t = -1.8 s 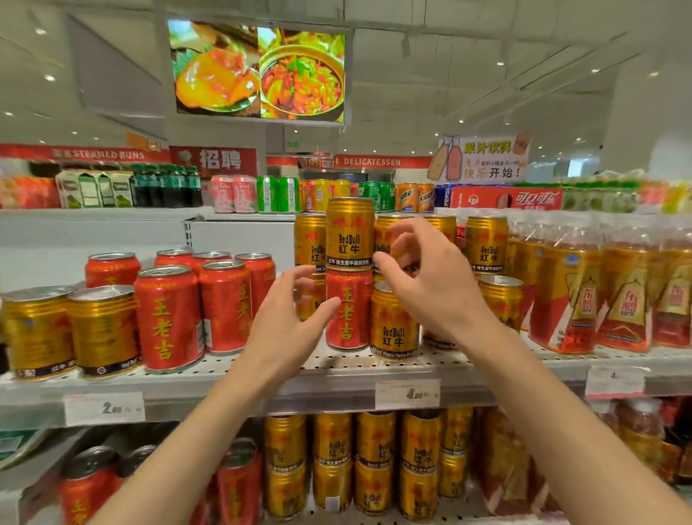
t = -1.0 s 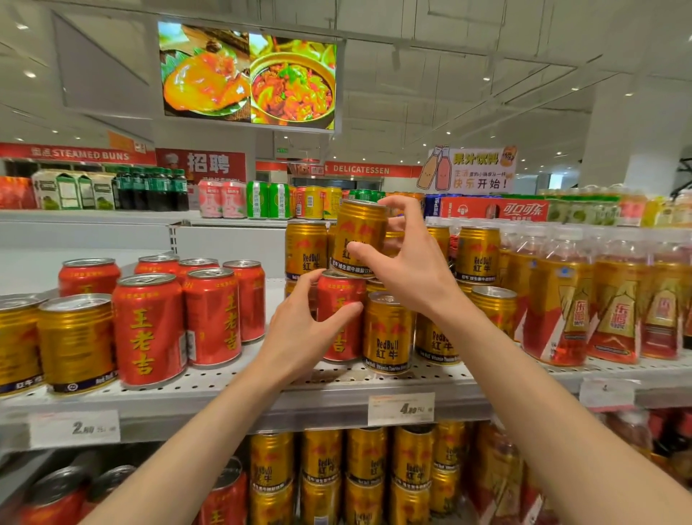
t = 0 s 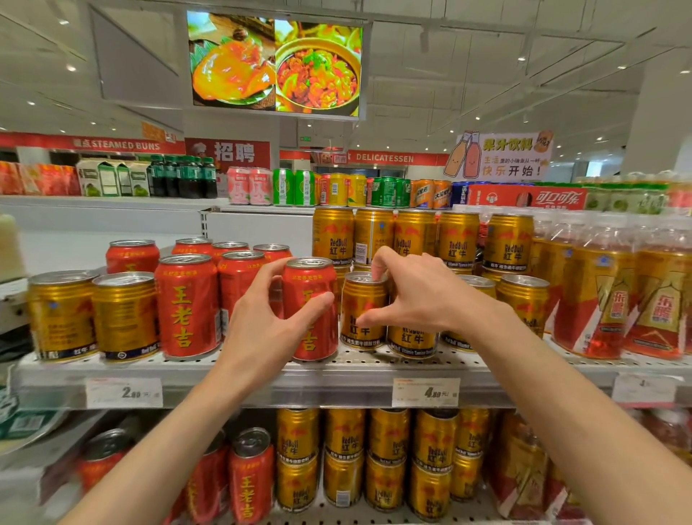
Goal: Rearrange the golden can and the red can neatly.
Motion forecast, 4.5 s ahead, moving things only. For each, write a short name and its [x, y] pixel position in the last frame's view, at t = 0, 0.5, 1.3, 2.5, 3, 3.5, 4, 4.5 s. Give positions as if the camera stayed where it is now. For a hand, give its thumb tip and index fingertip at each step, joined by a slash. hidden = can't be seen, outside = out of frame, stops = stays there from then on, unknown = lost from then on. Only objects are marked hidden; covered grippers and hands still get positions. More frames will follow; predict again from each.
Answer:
red Wanglaoji can: [310, 310] [306, 317] [247, 336] outside outside [37, 328] [100, 319] [102, 316]
golden Red Bull can: [126, 316] [126, 316] [126, 316] [108, 317] [82, 324] [132, 352] [176, 353] [174, 362]
left hand: [331, 294]/[300, 255] [304, 302]/[282, 273] [225, 340]/[216, 300] outside outside [20, 318]/[34, 254] [92, 317]/[108, 249] [95, 313]/[108, 248]
right hand: [352, 321]/[373, 281] [352, 339]/[358, 314] [255, 397]/[272, 325] [85, 323]/[114, 275] [47, 333]/[86, 301] [102, 349]/[151, 316] [143, 338]/[178, 301] [143, 340]/[161, 311]

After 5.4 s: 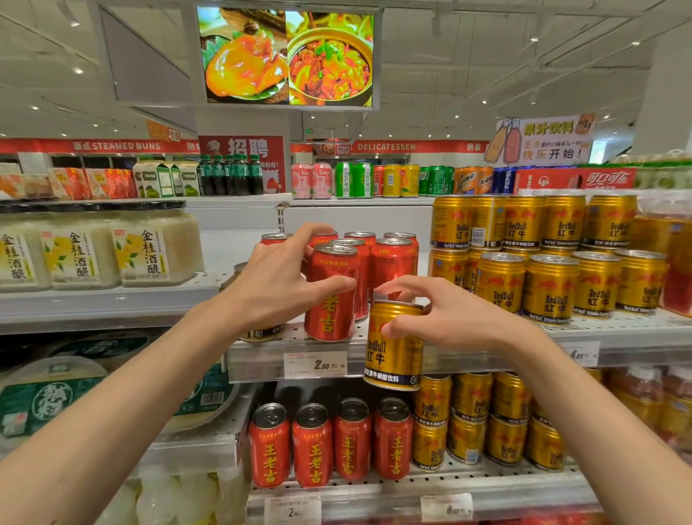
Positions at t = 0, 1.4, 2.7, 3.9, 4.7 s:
golden Red Bull can: [395, 344] [414, 344] [470, 294] stops
left hand: [357, 277]/[334, 229] [335, 339]/[332, 311] [499, 311]/[453, 280] [464, 351]/[460, 333] [240, 368]/[237, 348]
right hand: [379, 323]/[372, 284] [406, 328]/[412, 290] [509, 281]/[508, 258] [549, 353]/[542, 349] [359, 368]/[352, 366]

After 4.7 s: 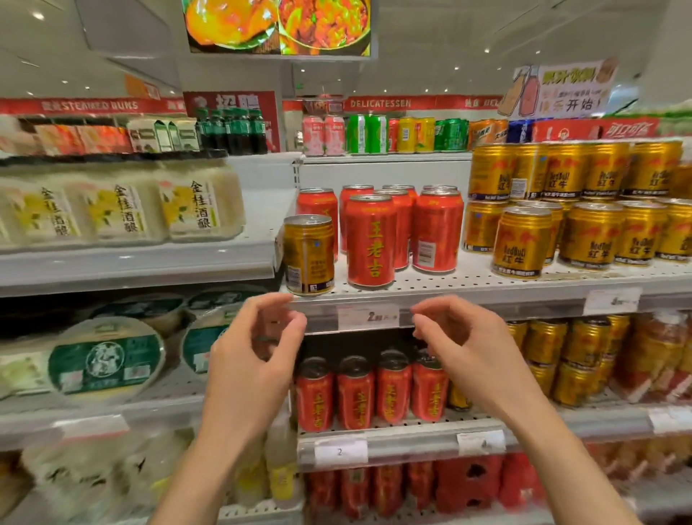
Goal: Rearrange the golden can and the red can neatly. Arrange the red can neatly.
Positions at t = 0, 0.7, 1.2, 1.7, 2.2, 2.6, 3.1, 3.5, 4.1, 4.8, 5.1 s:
golden Red Bull can: [309, 254] [306, 254] [313, 261] [406, 291] [600, 272] [633, 248] [588, 242] stops
left hand: [301, 320]/[297, 299] [267, 288]/[249, 245] [303, 313]/[273, 260] [401, 340]/[378, 294] [639, 315]/[593, 273] [675, 285]/[622, 252] [563, 259]/[536, 218] [559, 264]/[544, 218] [568, 276]/[548, 237] [458, 350]/[453, 331] [388, 330]/[384, 311]
right hand: [418, 316]/[410, 314] [290, 247]/[310, 223] [314, 240]/[342, 244] [431, 268]/[447, 279] [660, 245]/[660, 254] [686, 217]/[687, 219] [597, 221]/[613, 210] [589, 221]/[604, 207] [626, 257]/[624, 213] [543, 344]/[537, 335] [465, 319]/[461, 310]

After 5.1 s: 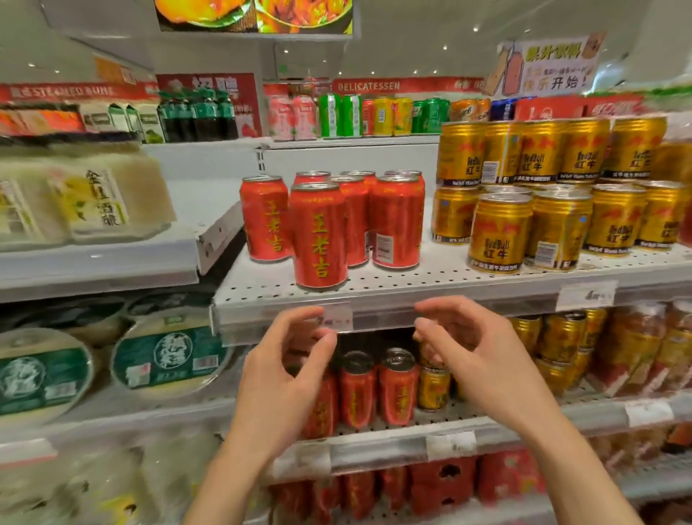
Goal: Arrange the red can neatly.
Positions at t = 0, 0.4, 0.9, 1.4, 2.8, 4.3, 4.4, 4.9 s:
red Wanglaoji can: [319, 236] [319, 236] [315, 236] [281, 238] [259, 235] [264, 233] stops
red Wanglaoji can: [353, 221] [353, 221] [349, 220] [342, 222] [319, 234] stops
red Wanglaoji can: [397, 222] [397, 222] [397, 222] [397, 222] [397, 222] [375, 229] stops
left hand: [334, 337]/[329, 316] [304, 294]/[298, 264] [332, 221]/[319, 157] [300, 219]/[298, 177] [289, 215]/[276, 162] [327, 221]/[315, 178] [326, 221]/[314, 178] [339, 217]/[327, 171]
right hand: [420, 323]/[416, 312] [379, 260]/[378, 248] [340, 200]/[344, 178] [338, 195]/[345, 176] [315, 194]/[330, 169] [359, 218]/[370, 167] [363, 218]/[369, 169] [408, 160]/[405, 143]

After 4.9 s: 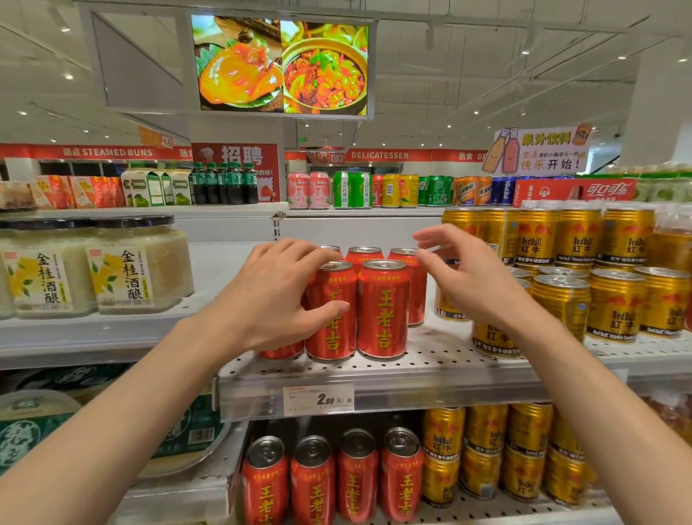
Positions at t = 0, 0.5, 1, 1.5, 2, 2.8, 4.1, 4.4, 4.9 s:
red Wanglaoji can: [409, 286] [410, 285] [431, 304] [434, 309] stops
red Wanglaoji can: [271, 257] [271, 257] [271, 257] [271, 257] hidden hidden [286, 262] stops
left hand: [350, 301]/[341, 255] [389, 297]/[377, 253] [390, 297]/[378, 254] [391, 299]/[379, 255] [354, 289]/[337, 257] [304, 256]/[305, 256] [294, 255]/[295, 246] [293, 256]/[297, 247] [321, 250]/[317, 246]
right hand: [415, 248]/[412, 231] [399, 265]/[409, 252] [424, 276]/[435, 261] [428, 289]/[444, 267] [406, 264]/[409, 253] [356, 262]/[364, 265] [314, 258]/[324, 250] [318, 254]/[327, 252] [348, 259]/[351, 246]

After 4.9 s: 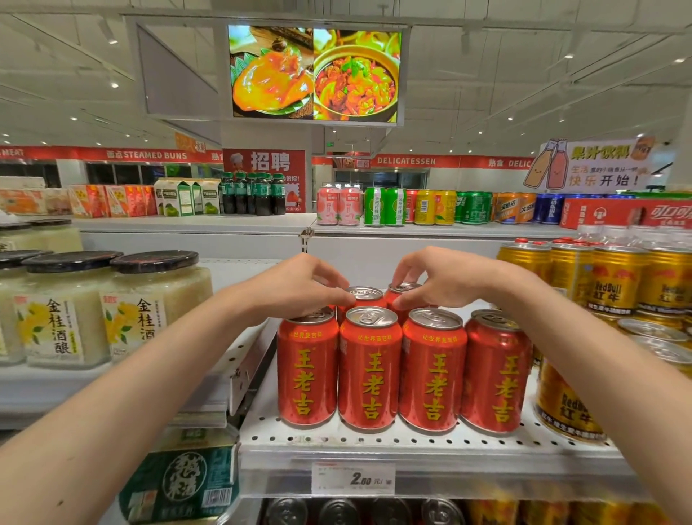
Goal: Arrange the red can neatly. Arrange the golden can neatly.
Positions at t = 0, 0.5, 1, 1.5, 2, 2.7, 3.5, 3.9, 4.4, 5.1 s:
golden Red Bull can: [660, 373] [660, 373] [660, 373] [660, 373] [660, 373] [660, 373] [660, 373] [660, 373] [663, 395] [671, 401]
red Wanglaoji can: [495, 371] [495, 371] [495, 371] [489, 367] [485, 367] [492, 363] [470, 360] stops
red Wanglaoji can: [322, 301] [323, 300] [320, 301] hidden hidden [309, 294] stops
left hand: [359, 292]/[353, 284] [361, 290]/[356, 289] [346, 284]/[345, 284] [394, 330]/[374, 296] [400, 356]/[371, 301] [382, 391]/[373, 330] [575, 472]/[567, 441] [639, 448]/[621, 402] [636, 415]/[615, 339] [647, 423]/[606, 347]
right hand: [389, 302]/[391, 284] [383, 300]/[412, 302] [397, 287]/[410, 285] [467, 318]/[462, 291] [472, 328]/[469, 300] [488, 395]/[530, 326] outside outside [679, 392]/[666, 351] outside/[654, 338]

